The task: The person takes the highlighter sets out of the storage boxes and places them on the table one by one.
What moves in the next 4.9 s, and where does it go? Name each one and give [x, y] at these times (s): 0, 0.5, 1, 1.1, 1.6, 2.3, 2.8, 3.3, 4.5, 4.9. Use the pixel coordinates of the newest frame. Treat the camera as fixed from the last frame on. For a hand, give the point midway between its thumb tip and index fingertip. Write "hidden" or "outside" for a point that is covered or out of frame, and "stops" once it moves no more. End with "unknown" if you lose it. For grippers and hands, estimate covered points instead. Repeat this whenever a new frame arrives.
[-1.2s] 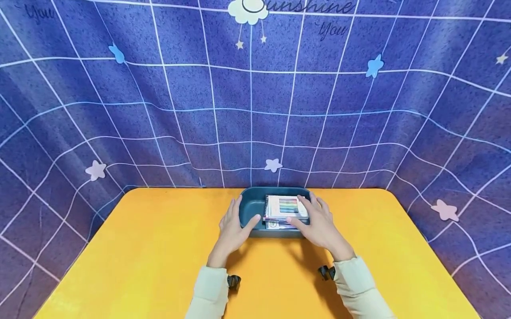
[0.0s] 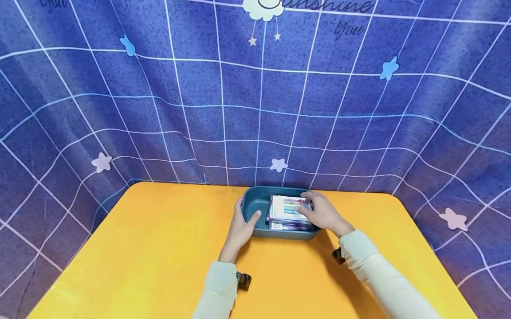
white cardboard highlighter box: [290, 207] [290, 208] [289, 208] [290, 208] [290, 208] [288, 211] [288, 213] [287, 220] stops
right hand: [293, 201] [295, 198] [297, 199] [297, 199] [297, 200] [294, 207] [292, 215] [289, 215] [292, 222] [292, 222]

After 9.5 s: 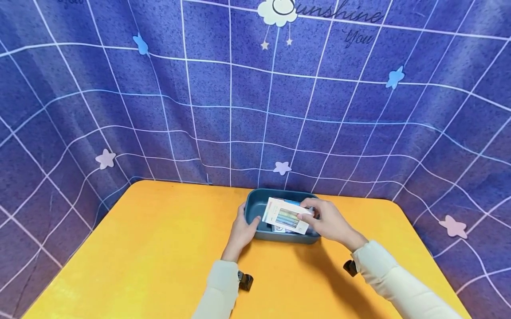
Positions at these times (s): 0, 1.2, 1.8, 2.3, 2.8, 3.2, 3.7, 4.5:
white cardboard highlighter box: [287, 216] [286, 223] [291, 227] [290, 227] [287, 233] [283, 238] [278, 246] [274, 257]
right hand: [292, 216] [293, 226] [296, 227] [295, 229] [293, 238] [287, 245] [282, 255] [276, 264]

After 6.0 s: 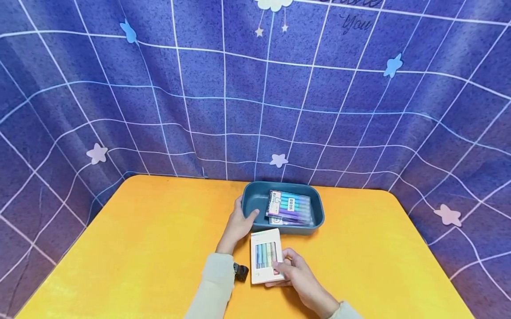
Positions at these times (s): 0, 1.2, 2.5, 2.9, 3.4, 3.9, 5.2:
right hand: [269, 260] [262, 262] [264, 273] [265, 272] [265, 269] [266, 270] [278, 244]

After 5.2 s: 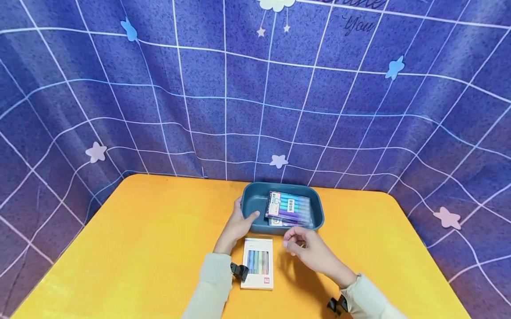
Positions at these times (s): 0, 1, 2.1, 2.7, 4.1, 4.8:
right hand: [278, 245] [279, 228] [280, 221] [278, 219] [283, 205] [287, 201]

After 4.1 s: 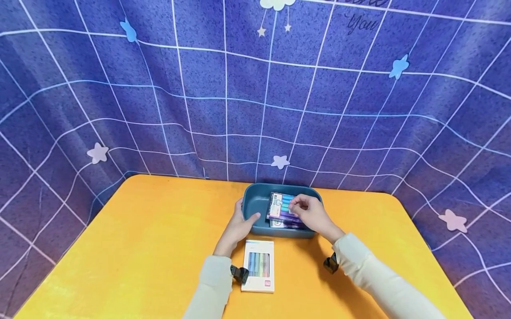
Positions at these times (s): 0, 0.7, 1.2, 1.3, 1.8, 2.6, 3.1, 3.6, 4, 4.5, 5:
right hand: [285, 207] [289, 202] [290, 199] [290, 198] [289, 197] [288, 198] [287, 202] [283, 208] stops

